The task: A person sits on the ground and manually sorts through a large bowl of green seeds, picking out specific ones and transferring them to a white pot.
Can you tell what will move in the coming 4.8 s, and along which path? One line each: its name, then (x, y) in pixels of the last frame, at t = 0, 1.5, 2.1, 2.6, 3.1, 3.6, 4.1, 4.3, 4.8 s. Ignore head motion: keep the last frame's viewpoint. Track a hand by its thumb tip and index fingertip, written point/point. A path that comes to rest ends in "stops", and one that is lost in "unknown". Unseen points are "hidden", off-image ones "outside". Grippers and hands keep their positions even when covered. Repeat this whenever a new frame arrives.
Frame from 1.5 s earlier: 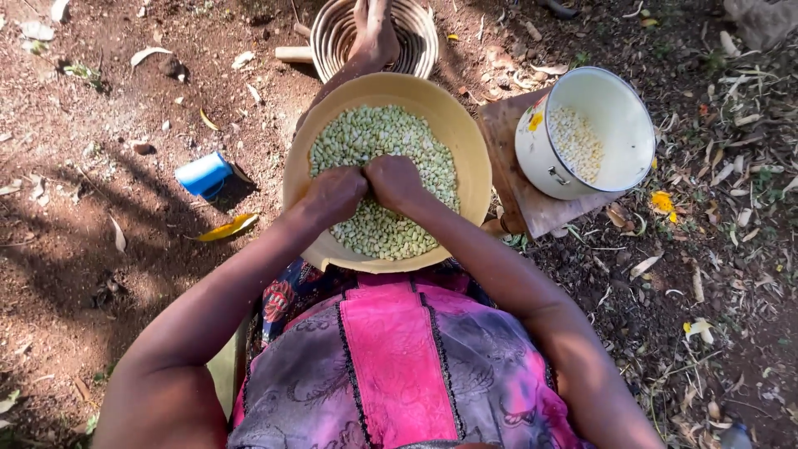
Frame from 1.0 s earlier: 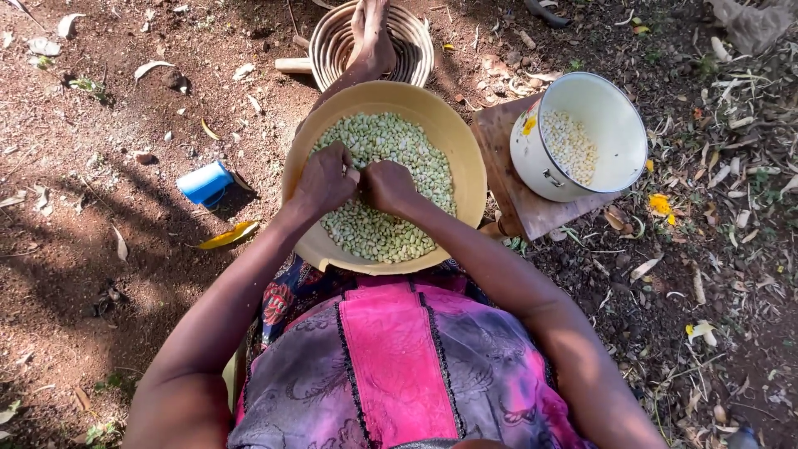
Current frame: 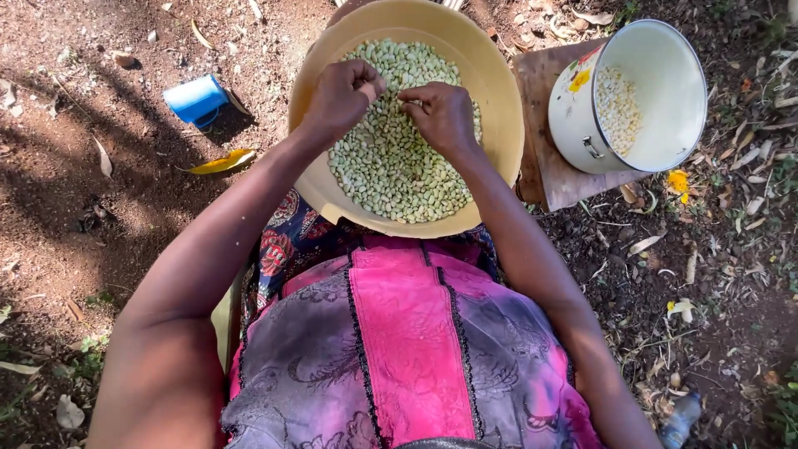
handful of pale seeds: hidden (440, 95) hidden hidden (415, 109) hidden hidden hidden (433, 103)
left hand: (378, 88)/(379, 93) (349, 66)/(365, 79) (366, 80)/(373, 78) (351, 98)/(357, 110) (367, 93)/(361, 101) (353, 117)/(348, 123) (351, 69)/(358, 81) (363, 70)/(359, 87) (354, 121)/(360, 115)
right hand: (405, 107)/(400, 95) (441, 84)/(423, 74) (390, 174)/(387, 170) (380, 112)/(380, 113) (404, 81)/(405, 101) (377, 187)/(374, 178) (382, 134)/(372, 138) (369, 172)/(360, 161) (434, 89)/(424, 84)

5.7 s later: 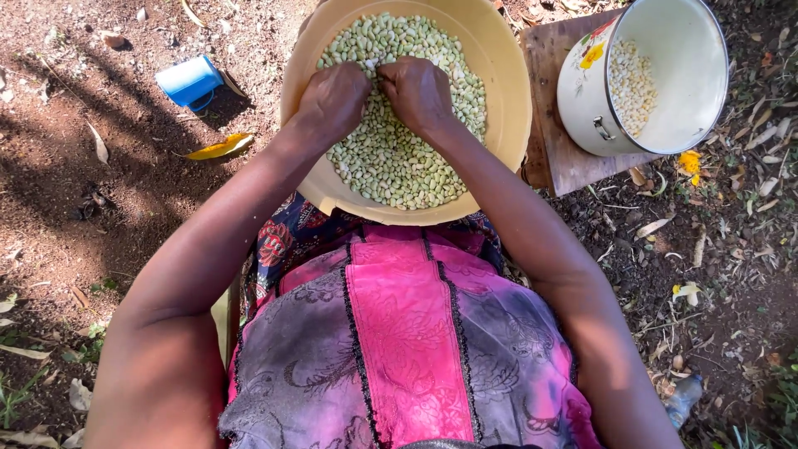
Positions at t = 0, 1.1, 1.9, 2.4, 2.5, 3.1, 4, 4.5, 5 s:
handful of pale seeds: hidden (392, 94) (340, 75) (343, 94) (339, 96) (344, 91) hidden hidden (372, 70)
left hand: (342, 65)/(333, 88) (382, 65)/(404, 57) (315, 45)/(331, 42) (333, 60)/(347, 55) (333, 60)/(346, 53) (336, 60)/(351, 51) (375, 89)/(384, 78) (390, 75)/(388, 70) (379, 23)/(376, 57)
right hand: (389, 82)/(387, 90) (407, 74)/(368, 53) (384, 171)/(368, 135) (418, 91)/(413, 87) (407, 87)/(409, 90) (412, 95)/(407, 87) (425, 93)/(417, 90) (429, 79)/(426, 79) (411, 120)/(406, 116)

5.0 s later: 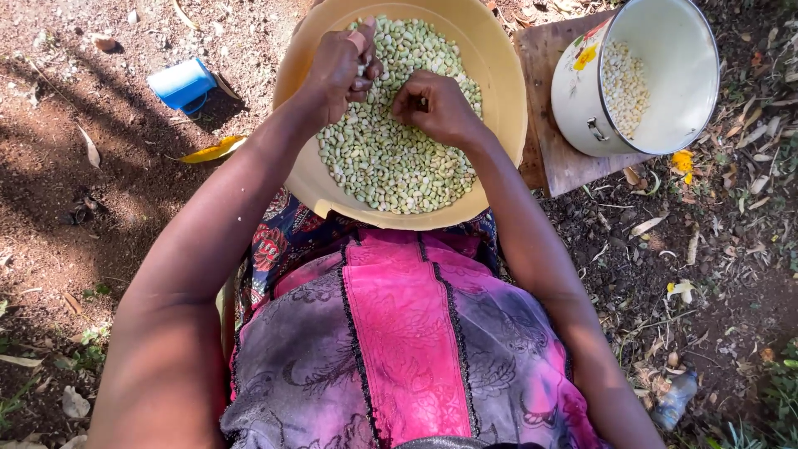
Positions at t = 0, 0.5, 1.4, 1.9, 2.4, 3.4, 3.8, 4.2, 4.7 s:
handful of pale seeds: (362, 70) hidden hidden hidden hidden hidden hidden hidden (390, 86)
left hand: (368, 23)/(365, 57) (378, 34)/(383, 62) (375, 37)/(383, 65) (376, 36)/(383, 65) (377, 37)/(384, 65) (350, 93)/(354, 84) (330, 101)/(347, 88) (355, 91)/(364, 83) (381, 71)/(389, 69)
right hand: (402, 119)/(397, 116) (376, 129)/(368, 124) (390, 132)/(380, 130) (402, 98)/(393, 100) (399, 120)/(394, 120) (381, 105)/(380, 107) (383, 117)/(380, 119) (384, 106)/(382, 111) (405, 59)/(394, 60)

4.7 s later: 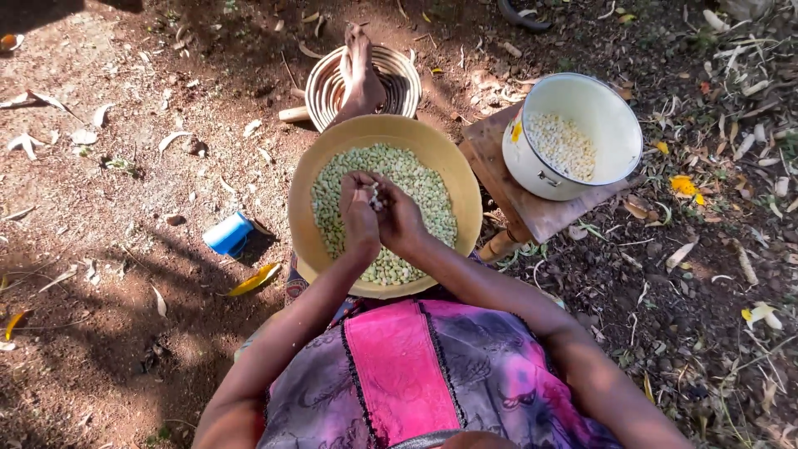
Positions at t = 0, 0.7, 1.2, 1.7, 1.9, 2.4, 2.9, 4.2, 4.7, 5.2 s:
handful of pale seeds: (375, 197) (411, 190) (436, 186) hidden hidden hidden hidden hidden hidden hidden
left hand: (366, 189)/(370, 185) (391, 225)/(398, 176) (374, 200)/(346, 166) (359, 228)/(337, 172) (350, 220)/(325, 168) (319, 191)/(313, 177) (320, 192)/(316, 179) (355, 215)/(358, 221) (358, 238)/(360, 243) (359, 230)/(364, 236)
right hand: (384, 176)/(375, 179) (392, 191)/(379, 193) (450, 160)/(441, 160) (553, 133)/(577, 108) (432, 182)/(426, 174) (371, 233)/(371, 214) (419, 240)/(387, 256) (384, 188)/(380, 186) (381, 207)/(377, 204) (379, 224)/(379, 226)

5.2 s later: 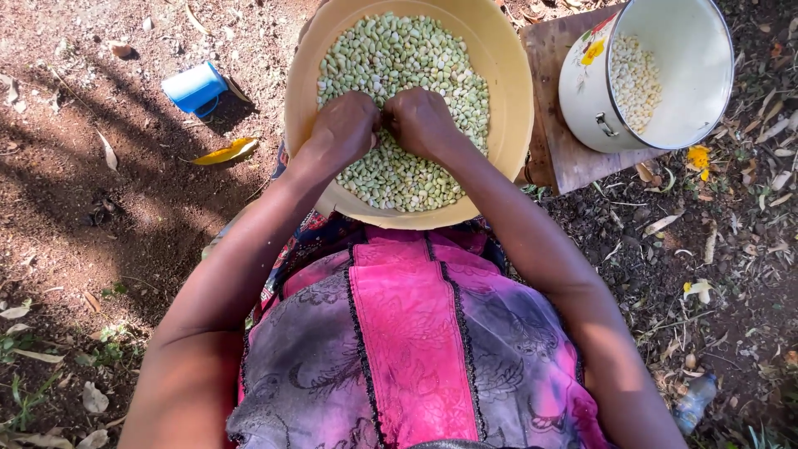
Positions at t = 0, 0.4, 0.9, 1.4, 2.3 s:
left hand: (366, 125)/(370, 134) (353, 117)/(369, 119) (357, 111)/(364, 121) (361, 105)/(363, 118) (346, 95)/(364, 88)
right hand: (390, 121)/(390, 124) (416, 87)/(402, 85) (390, 137)/(382, 143) (395, 107)/(397, 118) (419, 72)/(408, 72)

